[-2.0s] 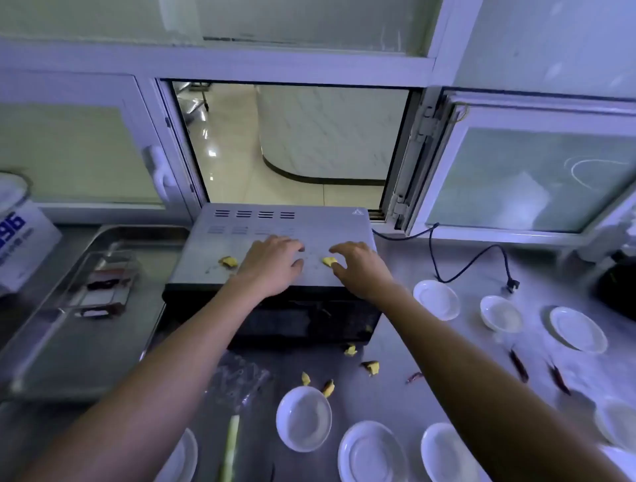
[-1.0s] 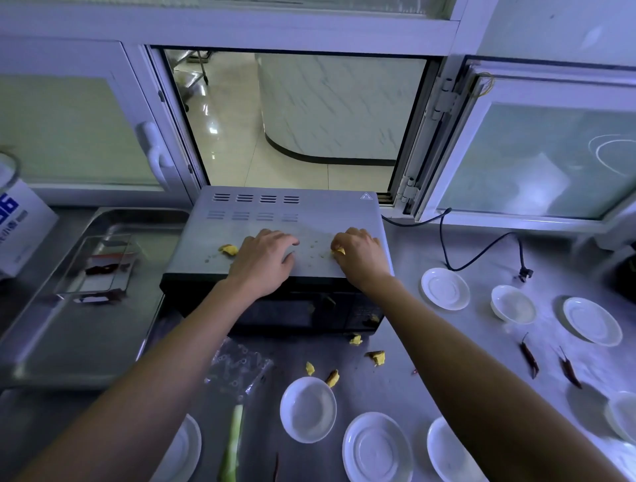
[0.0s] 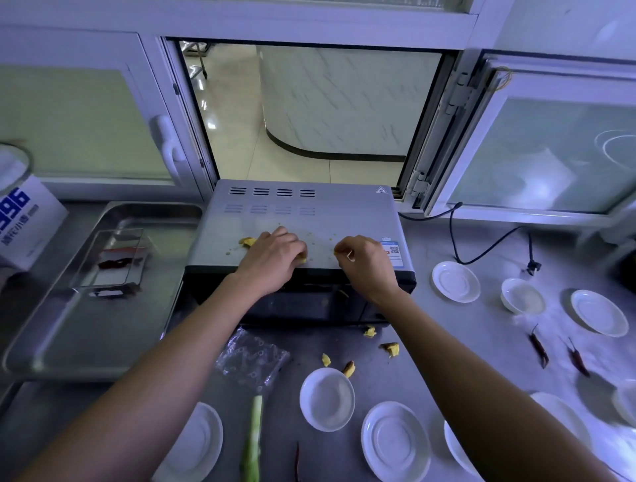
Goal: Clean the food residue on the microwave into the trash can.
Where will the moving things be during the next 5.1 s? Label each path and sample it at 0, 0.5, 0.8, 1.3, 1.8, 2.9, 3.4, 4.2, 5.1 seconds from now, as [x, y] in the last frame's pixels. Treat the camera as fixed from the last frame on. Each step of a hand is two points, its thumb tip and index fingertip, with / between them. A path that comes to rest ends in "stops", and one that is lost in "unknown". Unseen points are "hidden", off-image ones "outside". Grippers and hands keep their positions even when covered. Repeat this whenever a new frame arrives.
yellow food scrap: [350, 255] [411, 294] [455, 322] outside hidden hidden outside outside hidden
yellow food scrap: [302, 258] [420, 321] [508, 368] outside outside hidden outside outside hidden
left hand: [299, 258]/[303, 255] [322, 268]/[324, 263] [398, 294]/[400, 292] outside outside outside outside outside outside
right hand: [342, 252]/[339, 251] [366, 278]/[362, 275] [446, 320]/[439, 317] outside outside outside outside outside outside

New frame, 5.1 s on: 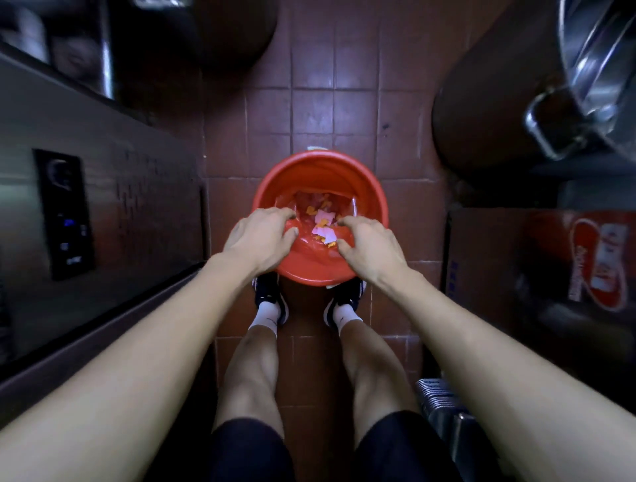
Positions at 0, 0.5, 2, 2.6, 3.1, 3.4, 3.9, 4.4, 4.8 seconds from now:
left hand: [294, 227]/[293, 212] [132, 240]/[119, 178] outside outside outside outside outside outside outside
right hand: [341, 239]/[338, 218] [258, 244]/[242, 147] unknown

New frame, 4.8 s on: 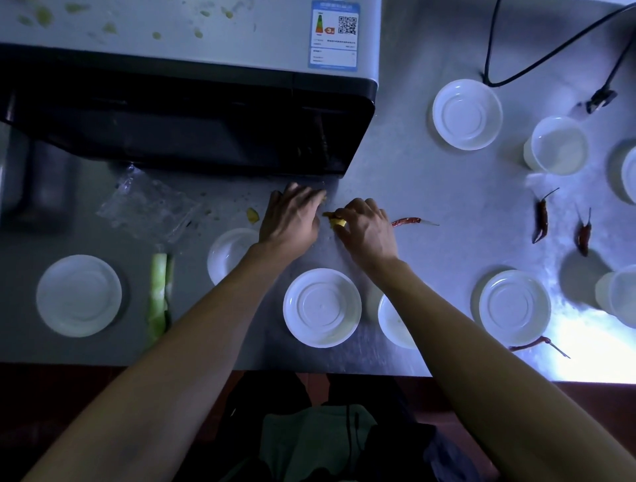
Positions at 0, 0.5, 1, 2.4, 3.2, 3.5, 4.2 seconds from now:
yellow food scrap with dark peel: [337, 221] [337, 222] [352, 228] outside outside outside outside
yellow food scrap: [321, 193] [318, 206] [313, 214] [567, 433] outside outside [587, 457]
left hand: [312, 212]/[321, 190] [311, 208]/[314, 198] [304, 215]/[308, 211] [581, 455]/[583, 453] outside outside [598, 464]/[599, 465]
right hand: [339, 220]/[339, 215] [338, 220]/[336, 214] [351, 233]/[354, 228] outside outside outside outside

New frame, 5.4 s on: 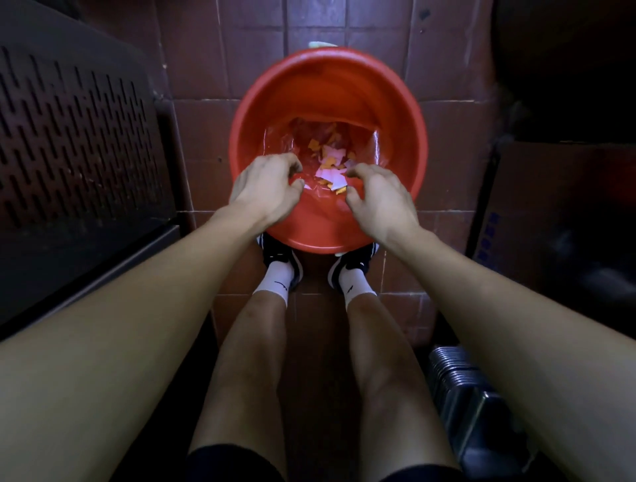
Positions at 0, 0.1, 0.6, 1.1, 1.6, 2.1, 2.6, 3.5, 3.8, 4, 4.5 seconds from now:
left hand: [301, 178]/[302, 167] [301, 180]/[301, 165] [281, 257]/[268, 201] unknown
right hand: [352, 186]/[349, 171] [356, 191]/[355, 172] [425, 251]/[407, 165] unknown

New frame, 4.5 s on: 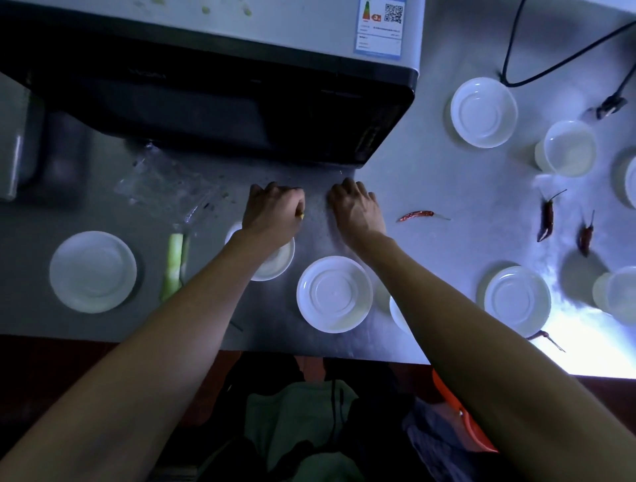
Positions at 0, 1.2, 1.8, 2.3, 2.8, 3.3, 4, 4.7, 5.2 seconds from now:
oblong yellow food scrap with brown peel: [301, 215] [505, 315] outside outside outside [593, 455] [511, 407] hidden hidden
tiny yellow food crumb: hidden hidden hidden hidden hidden hidden [509, 432] [499, 415] hidden
left hand: [291, 210]/[296, 212] [513, 328]/[519, 327] outside outside outside [609, 468]/[613, 471] [520, 413]/[522, 414] [506, 401]/[506, 400] [568, 446]/[564, 437]
right hand: [342, 203]/[336, 189] [556, 385]/[552, 384] outside outside outside outside [511, 437]/[511, 433] [502, 419]/[500, 414] [560, 477]/[557, 469]

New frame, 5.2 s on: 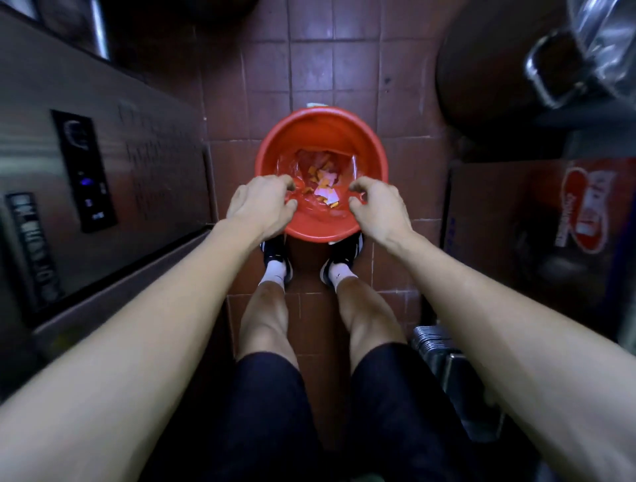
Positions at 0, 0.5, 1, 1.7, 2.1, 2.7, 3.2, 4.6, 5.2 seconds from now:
left hand: [295, 199]/[293, 185] [194, 242]/[178, 197] outside outside outside outside outside outside outside
right hand: [355, 198]/[350, 188] [263, 211]/[254, 158] outside outside outside outside outside outside outside

